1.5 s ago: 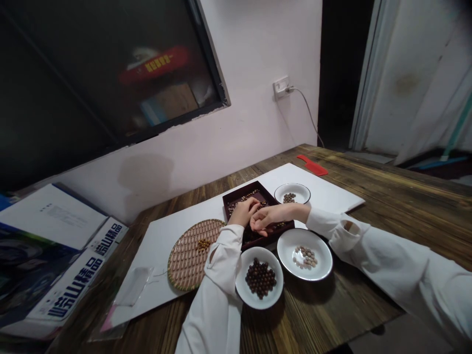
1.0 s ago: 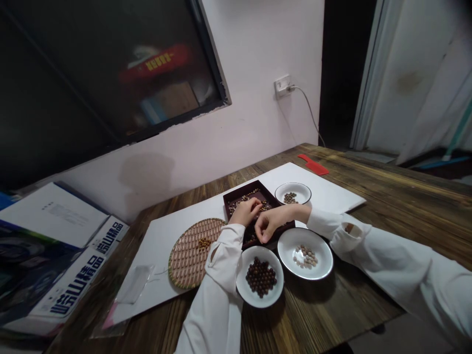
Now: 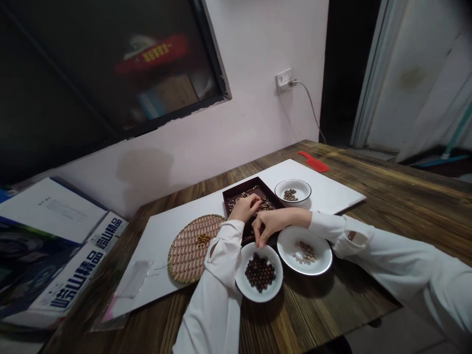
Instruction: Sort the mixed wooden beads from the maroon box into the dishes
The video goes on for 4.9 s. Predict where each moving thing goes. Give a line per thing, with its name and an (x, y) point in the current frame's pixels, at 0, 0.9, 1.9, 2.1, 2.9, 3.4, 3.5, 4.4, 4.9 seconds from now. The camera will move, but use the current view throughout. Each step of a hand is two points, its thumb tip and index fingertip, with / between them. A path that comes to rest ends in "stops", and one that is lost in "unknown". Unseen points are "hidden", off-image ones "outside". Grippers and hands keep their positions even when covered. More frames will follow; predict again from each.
golden-brown wooden bead: hidden hidden hidden hidden hidden hidden hidden (259, 199) (250, 192)
left hand: (261, 202)/(262, 203) (261, 201)/(262, 202) (261, 201)/(261, 203) (261, 201)/(261, 202) (261, 202)/(262, 202) (261, 202)/(262, 203) (261, 202)/(262, 202) (260, 200)/(258, 199) (251, 192)/(251, 193)

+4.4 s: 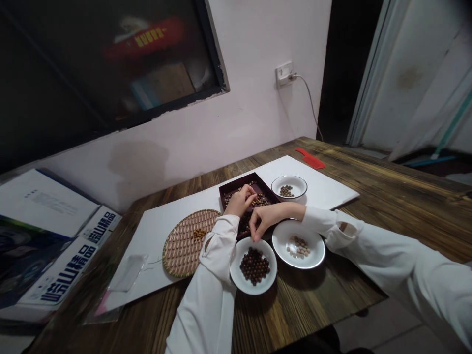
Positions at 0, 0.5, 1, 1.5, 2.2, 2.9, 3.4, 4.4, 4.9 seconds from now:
golden-brown wooden bead: (255, 195) (246, 187) (235, 184) (224, 188) (214, 191) (209, 195) (208, 197) (207, 198) (205, 200)
left hand: (256, 195)/(254, 194) (247, 188)/(247, 189) (234, 185)/(237, 185) (224, 188)/(225, 186) (215, 192)/(212, 189) (205, 195)/(210, 194) (209, 195)/(210, 197) (202, 194)/(209, 196) (201, 196)/(208, 196)

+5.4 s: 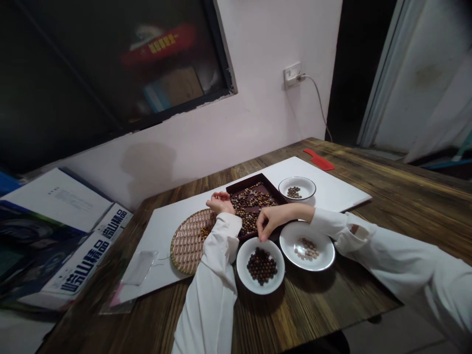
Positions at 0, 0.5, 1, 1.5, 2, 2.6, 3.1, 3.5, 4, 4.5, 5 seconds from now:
left hand: (209, 198)/(216, 194) (208, 197)/(217, 194) (225, 189)/(226, 189) (250, 195)/(249, 194) (258, 208)/(255, 201) stops
right hand: (265, 242)/(261, 241) (264, 241)/(262, 241) (265, 242)/(261, 242) (265, 242)/(261, 242) (265, 242)/(261, 241) (264, 242)/(261, 241) (264, 242)/(261, 241) (253, 225)/(255, 232) (253, 223)/(254, 226) (256, 228)/(255, 232) (256, 229)/(261, 235)

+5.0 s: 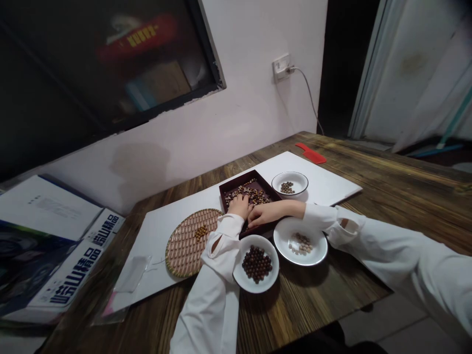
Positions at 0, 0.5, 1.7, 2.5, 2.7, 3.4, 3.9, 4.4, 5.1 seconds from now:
right hand: (250, 227)/(255, 232) (249, 221)/(248, 227) (246, 203)/(245, 207) (253, 192)/(246, 191) (255, 194)/(245, 191) (254, 199)/(241, 195) (249, 195)/(245, 194) (246, 192)/(256, 196) (247, 209)/(255, 210)

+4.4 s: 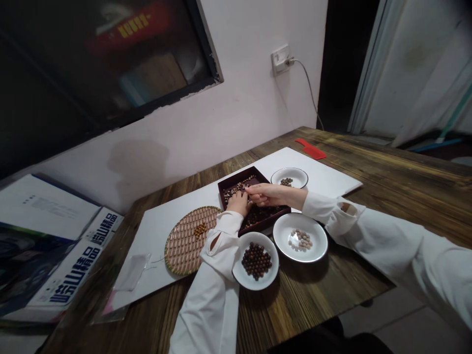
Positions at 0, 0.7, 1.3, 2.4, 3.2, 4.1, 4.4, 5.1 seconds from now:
small bunch of dark wooden beads: (253, 196) (248, 202) (253, 232) stops
right hand: (245, 189)/(255, 193) (246, 206)/(254, 207) (259, 235)/(253, 235) (260, 239)/(253, 238) stops

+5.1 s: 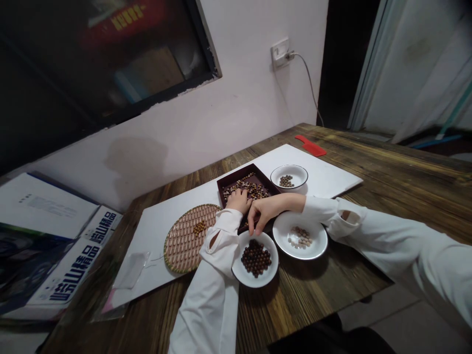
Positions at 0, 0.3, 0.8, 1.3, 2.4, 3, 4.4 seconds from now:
right hand: (259, 237)/(251, 236) (259, 237)/(251, 236) (258, 237)/(251, 235) (257, 235)/(251, 235) (257, 207)/(245, 208) (254, 200)/(246, 194) (242, 206)/(246, 204)

